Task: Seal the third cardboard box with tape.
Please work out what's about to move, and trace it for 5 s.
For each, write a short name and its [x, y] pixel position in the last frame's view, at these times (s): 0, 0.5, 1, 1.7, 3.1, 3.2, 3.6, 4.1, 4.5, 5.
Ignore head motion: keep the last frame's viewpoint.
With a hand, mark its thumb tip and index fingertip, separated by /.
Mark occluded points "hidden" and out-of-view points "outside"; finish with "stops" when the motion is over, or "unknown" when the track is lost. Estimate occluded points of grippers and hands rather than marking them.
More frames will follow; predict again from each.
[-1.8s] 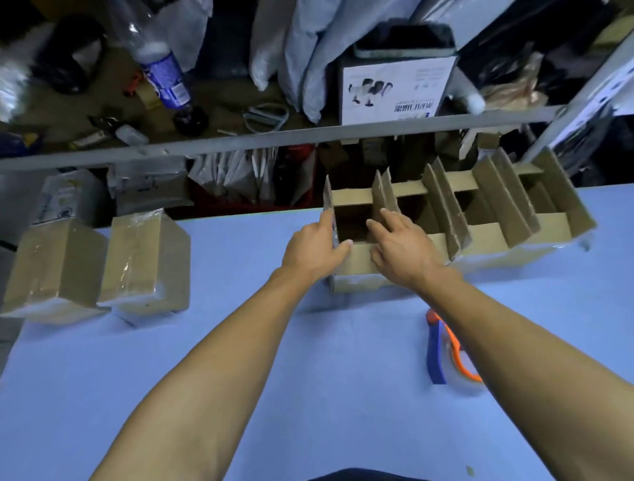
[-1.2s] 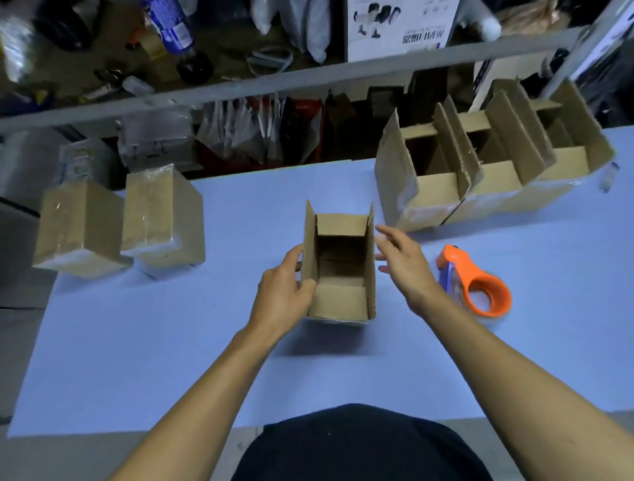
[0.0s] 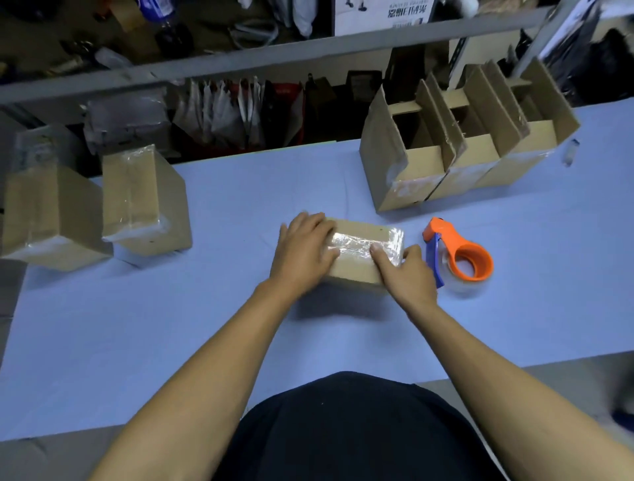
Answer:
small brown cardboard box: [357, 254] [343, 254] [343, 253] [341, 262] [341, 262] [341, 262] [341, 262] [346, 263] [343, 258] [354, 258]
orange and blue tape dispenser: [457, 255] [460, 253] [439, 238] [347, 238] [344, 230] [343, 230] [344, 228] [355, 232] [400, 243] [416, 252]
left hand: [338, 249]/[333, 225] [356, 282]/[348, 239] [357, 279]/[349, 236] [284, 237]/[286, 232] [282, 244]/[282, 239] [286, 244]/[287, 240] [281, 223]/[266, 220] [305, 216]/[310, 223] [305, 216]/[308, 223] [357, 275]/[345, 220]
right hand: [375, 245]/[396, 260] [414, 243]/[427, 250] [460, 243]/[454, 225] [352, 257]/[358, 224] [351, 246]/[356, 219] [348, 248]/[354, 222] [349, 248]/[354, 221] [360, 250]/[369, 229] [406, 258]/[412, 238] [418, 273]/[424, 249]

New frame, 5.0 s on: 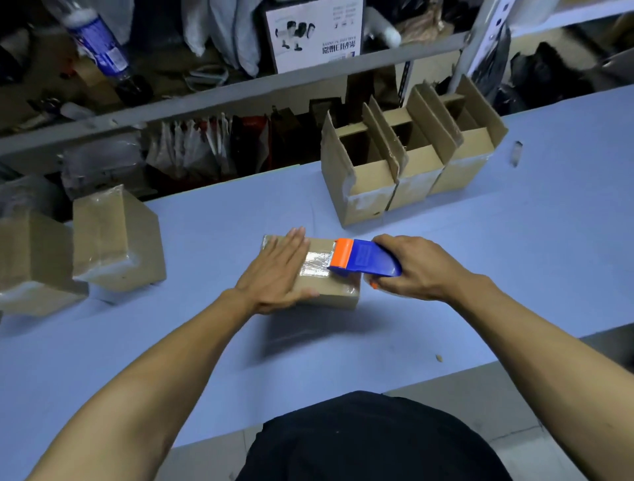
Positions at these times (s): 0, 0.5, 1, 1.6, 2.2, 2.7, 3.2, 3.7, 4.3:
small brown cardboard box: [312, 271] [308, 269] [321, 263] [317, 264] [311, 268] [314, 275] [332, 318] stops
orange and blue tape dispenser: [367, 259] [376, 260] [416, 278] [420, 275] [388, 265] [393, 266] [378, 251] [353, 238] [340, 240]
left hand: [317, 287]/[304, 236] [349, 300]/[336, 235] [379, 303]/[375, 238] [364, 295]/[364, 240] [361, 292]/[356, 241] [369, 280]/[359, 235] [324, 254]/[305, 256] [319, 218]/[326, 231] [312, 236]/[320, 239]
right hand: [372, 278]/[376, 255] [377, 282]/[380, 256] [417, 298]/[428, 277] [410, 291]/[408, 244] [383, 265]/[392, 253] [380, 280]/[397, 259] [361, 261]/[367, 224] [348, 254]/[349, 207] [348, 259]/[345, 218]

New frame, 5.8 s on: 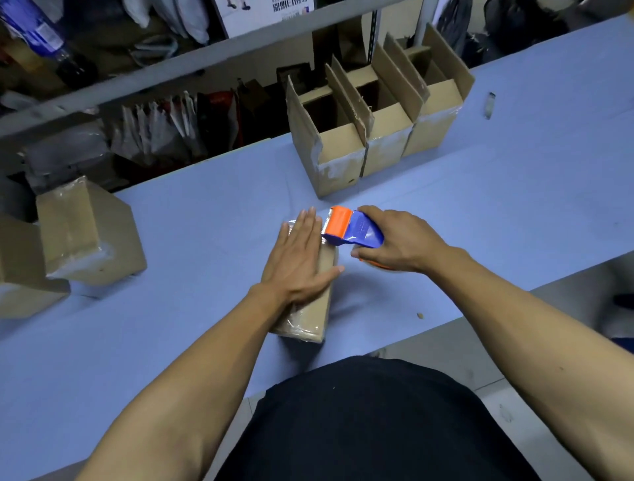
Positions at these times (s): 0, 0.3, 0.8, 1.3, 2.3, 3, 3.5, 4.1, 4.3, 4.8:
small brown cardboard box: [306, 283] [310, 284] [309, 284] [302, 285] [271, 256] [241, 228] [244, 228] [270, 283] [251, 251] [248, 253]
orange and blue tape dispenser: [356, 231] [383, 235] [358, 226] [353, 228] [305, 245] stops
left hand: [339, 264]/[316, 216] [335, 259]/[318, 214] [338, 258]/[316, 216] [279, 240]/[263, 223] [229, 213]/[228, 223] [227, 223]/[223, 212] [210, 207]/[226, 207] [258, 257]/[232, 239] [225, 246]/[199, 264] [240, 268]/[214, 259]
right hand: [352, 248]/[359, 206] [378, 247]/[381, 202] [360, 234]/[364, 210] [355, 252]/[351, 227] [283, 190]/[289, 205] [246, 217]/[261, 197] [257, 227]/[269, 190] [268, 257]/[274, 242] [295, 244]/[313, 232] [271, 243]/[275, 220]

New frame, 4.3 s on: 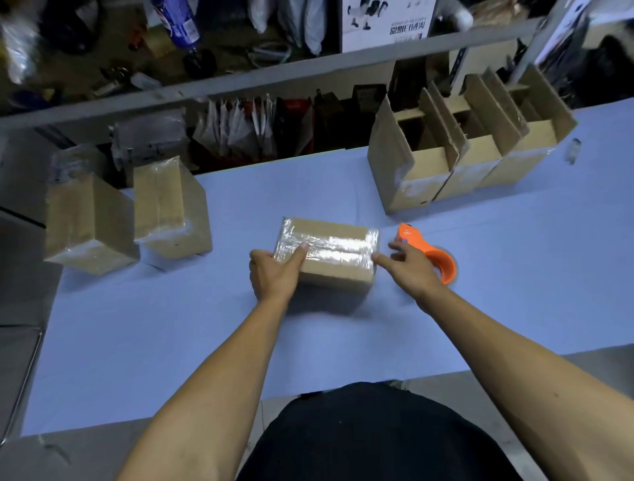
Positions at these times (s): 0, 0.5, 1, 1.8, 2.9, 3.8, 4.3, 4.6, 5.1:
small brown cardboard box: [327, 253] [325, 254] [322, 269] [326, 279] [329, 278] [329, 278] [329, 278] [329, 278] [324, 281]
orange and blue tape dispenser: [426, 254] [426, 254] [425, 253] [402, 236] [321, 188] [352, 209] [369, 211] [367, 216] [371, 225]
left hand: [305, 244]/[274, 256] [317, 267]/[289, 254] [332, 285]/[328, 245] [334, 275]/[328, 257] [297, 172]/[301, 175] [287, 225]/[289, 224] [289, 228]/[290, 227] [290, 230]/[270, 231] [364, 257]/[331, 218]
right hand: [373, 254]/[387, 245] [350, 249]/[356, 227] [386, 259]/[391, 246] [413, 242]/[410, 231] [330, 210]/[340, 179] [360, 230]/[364, 206] [376, 232]/[379, 207] [373, 236]/[378, 214] [374, 242]/[386, 220]

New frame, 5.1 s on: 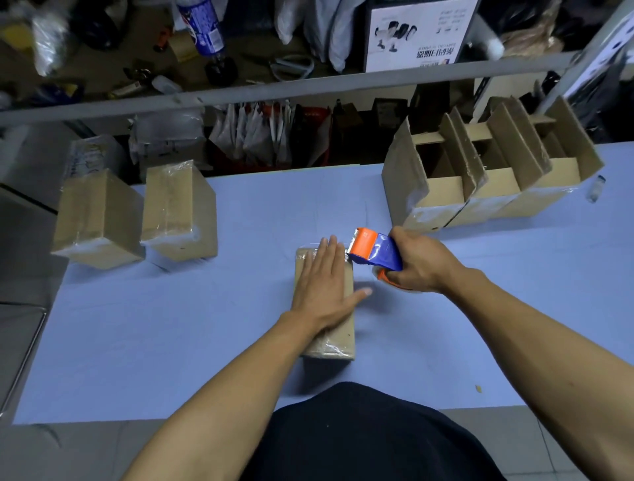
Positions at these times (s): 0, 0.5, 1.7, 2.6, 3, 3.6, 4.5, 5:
small brown cardboard box: [325, 303] [323, 307] [320, 311] [319, 313] [327, 316] [320, 314] [325, 326] [322, 327]
orange and blue tape dispenser: [378, 253] [411, 272] [369, 267] [391, 277] stops
left hand: [368, 284]/[338, 240] [352, 298]/[346, 247] [301, 253]/[295, 253] [295, 256]/[293, 258] [293, 265]/[297, 262] [280, 254]/[284, 263] [281, 256]/[291, 267] [263, 255]/[266, 254]
right hand: [380, 269]/[394, 248] [412, 289]/[415, 251] [375, 267]/[370, 271] [350, 260]/[348, 265] [350, 255]/[347, 245] [337, 252]/[334, 247] [340, 263]/[347, 276] [338, 266]/[341, 274]

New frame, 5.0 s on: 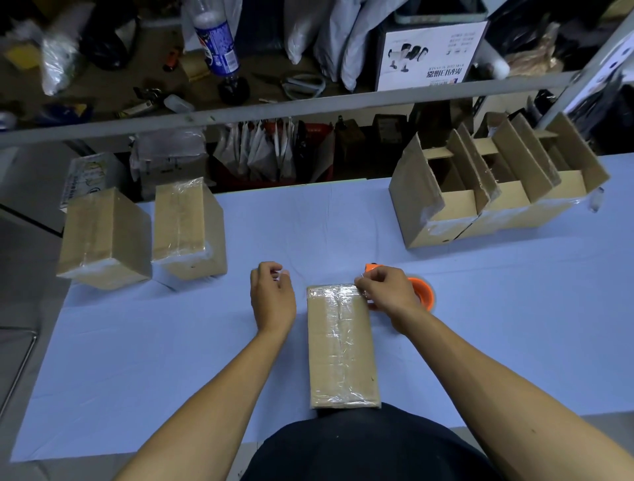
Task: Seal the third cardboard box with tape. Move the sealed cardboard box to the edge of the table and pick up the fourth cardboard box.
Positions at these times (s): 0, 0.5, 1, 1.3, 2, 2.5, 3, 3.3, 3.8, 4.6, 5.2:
small brown cardboard box: [342, 345] [340, 347] [340, 348] [340, 343] [321, 264] [327, 267] [319, 278] [319, 298] [314, 292] [254, 201] [251, 206]
left hand: [281, 272]/[284, 271] [304, 276]/[301, 286] [311, 275]/[313, 290] [309, 270]/[310, 282] [294, 256]/[279, 241] [311, 270]/[310, 251] [276, 260]/[304, 263] [314, 286]/[307, 274] [306, 292]/[303, 278] [247, 206]/[249, 204] [304, 208]/[300, 179]
right hand: [357, 282]/[361, 289] [354, 279]/[359, 288] [353, 281]/[360, 293] [351, 269]/[354, 282] [350, 251]/[349, 239] [351, 265]/[355, 244] [338, 271]/[335, 252] [330, 272]/[330, 271] [322, 289]/[334, 273] [265, 202]/[272, 196] [338, 215]/[348, 186]

